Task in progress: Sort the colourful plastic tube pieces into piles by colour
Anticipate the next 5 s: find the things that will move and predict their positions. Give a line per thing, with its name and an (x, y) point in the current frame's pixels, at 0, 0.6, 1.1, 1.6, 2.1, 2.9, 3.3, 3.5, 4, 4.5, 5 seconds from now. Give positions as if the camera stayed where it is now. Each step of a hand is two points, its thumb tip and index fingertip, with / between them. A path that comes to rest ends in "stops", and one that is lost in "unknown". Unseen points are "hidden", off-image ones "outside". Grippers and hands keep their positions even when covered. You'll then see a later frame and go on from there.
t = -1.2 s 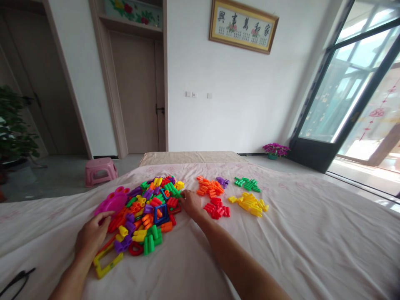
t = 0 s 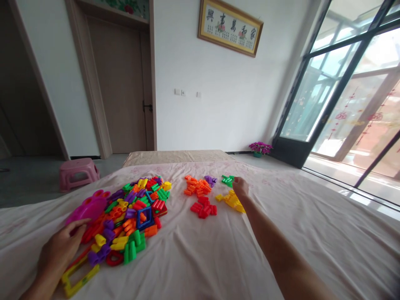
green tube piece: (164, 194) (164, 194) (164, 194) (188, 187) (225, 180) hidden hidden hidden hidden hidden hidden
green tube piece: hidden hidden hidden (163, 196) (163, 196) (162, 195) (181, 184) (206, 175) hidden hidden hidden
green tube piece: hidden hidden hidden hidden hidden hidden (166, 200) (166, 200) (166, 200) (165, 198) (192, 183)
right hand: (234, 183)/(232, 180) (185, 194)/(180, 190) (171, 198)/(168, 194) (193, 191)/(189, 180) (227, 183)/(224, 176) (165, 198)/(166, 199) (185, 188)/(184, 189) (209, 179)/(209, 180) (211, 182)/(209, 179) (166, 201)/(169, 198) (193, 186)/(195, 185)

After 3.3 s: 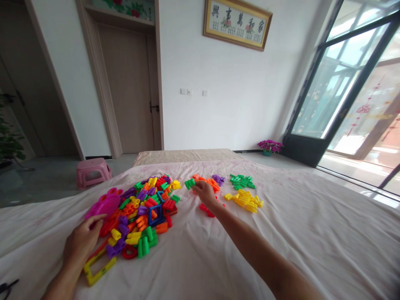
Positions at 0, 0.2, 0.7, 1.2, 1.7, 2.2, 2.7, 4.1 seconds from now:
green tube piece: (190, 183) (215, 174) hidden hidden hidden hidden hidden hidden
green tube piece: (176, 198) (176, 198) (176, 198) (175, 197) (201, 183) hidden hidden hidden
red tube piece: (169, 205) (169, 205) (169, 205) (169, 205) (169, 205) (169, 205) (169, 203) (202, 210)
right hand: (194, 187)/(193, 188) (218, 178)/(217, 179) (219, 182)/(218, 179) (175, 200)/(178, 197) (202, 185)/(204, 184) (219, 185)/(215, 181) (170, 209)/(172, 201) (175, 216)/(172, 211)

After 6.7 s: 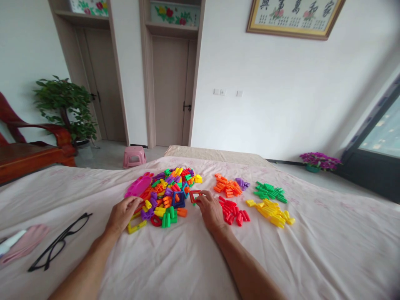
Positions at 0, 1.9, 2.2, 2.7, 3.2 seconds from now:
red square frame: (196, 197) (125, 206) stops
dark blue square frame: (179, 200) (179, 200) (179, 203) (179, 206) (179, 209)
teal square frame: hidden hidden hidden (174, 210) (144, 238)
left hand: (140, 200)/(142, 201) (125, 197)/(124, 197) (139, 191)/(142, 190) (172, 201)/(175, 197) (153, 225)/(154, 223)
right hand: (198, 202)/(197, 202) (185, 202)/(182, 191) (187, 204)/(185, 197) (185, 207)/(179, 205) (190, 209)/(181, 208)

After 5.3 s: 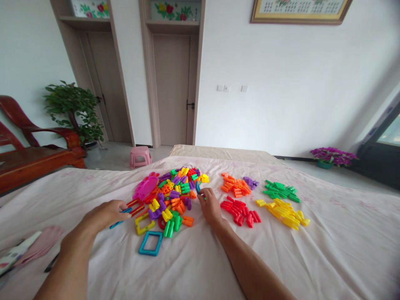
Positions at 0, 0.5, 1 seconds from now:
light blue square frame: (199, 190) (176, 204) (151, 201)
right hand: (199, 196)/(198, 194) (180, 213)/(178, 209) (189, 204)/(187, 201)

